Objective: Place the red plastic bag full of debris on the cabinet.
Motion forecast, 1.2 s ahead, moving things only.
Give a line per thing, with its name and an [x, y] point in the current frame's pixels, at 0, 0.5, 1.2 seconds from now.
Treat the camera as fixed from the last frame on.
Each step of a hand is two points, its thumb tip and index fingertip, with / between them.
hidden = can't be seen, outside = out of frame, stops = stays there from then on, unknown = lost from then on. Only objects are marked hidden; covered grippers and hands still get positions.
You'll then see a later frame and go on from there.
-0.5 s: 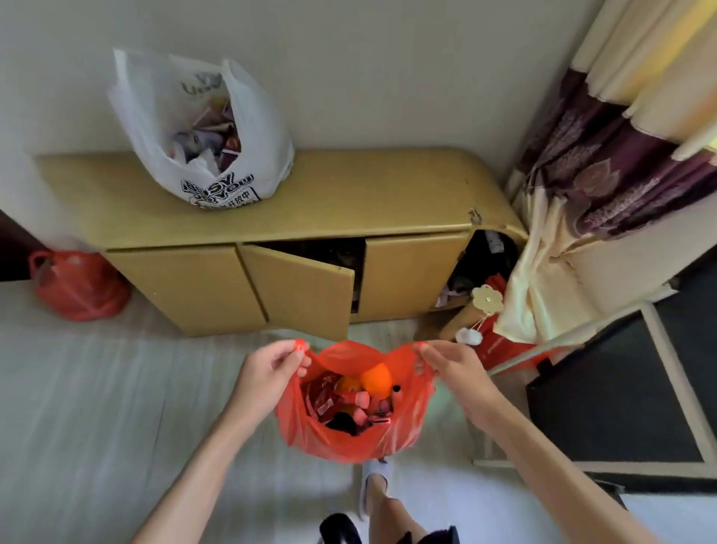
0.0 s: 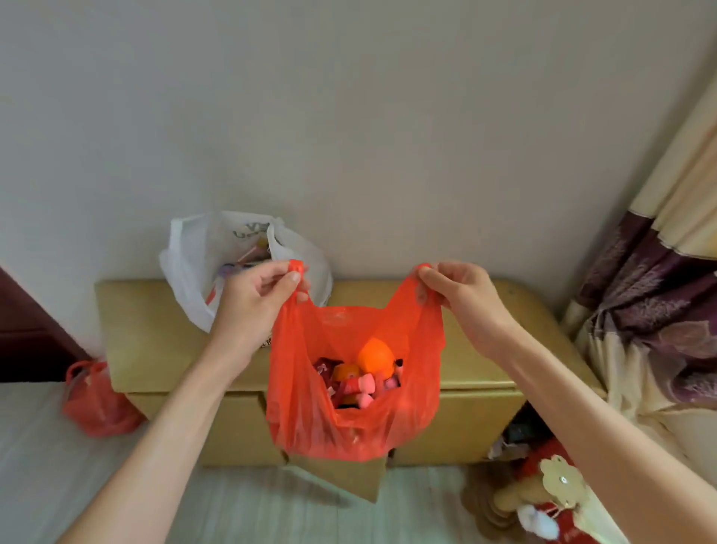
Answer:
red plastic bag full of debris: [354, 376] [363, 240] [378, 224]
left hand: [296, 271]/[308, 264] [332, 156]/[340, 155] [350, 187]/[356, 183]
right hand: [417, 269]/[417, 292] [416, 159]/[405, 158] [420, 188]/[413, 189]

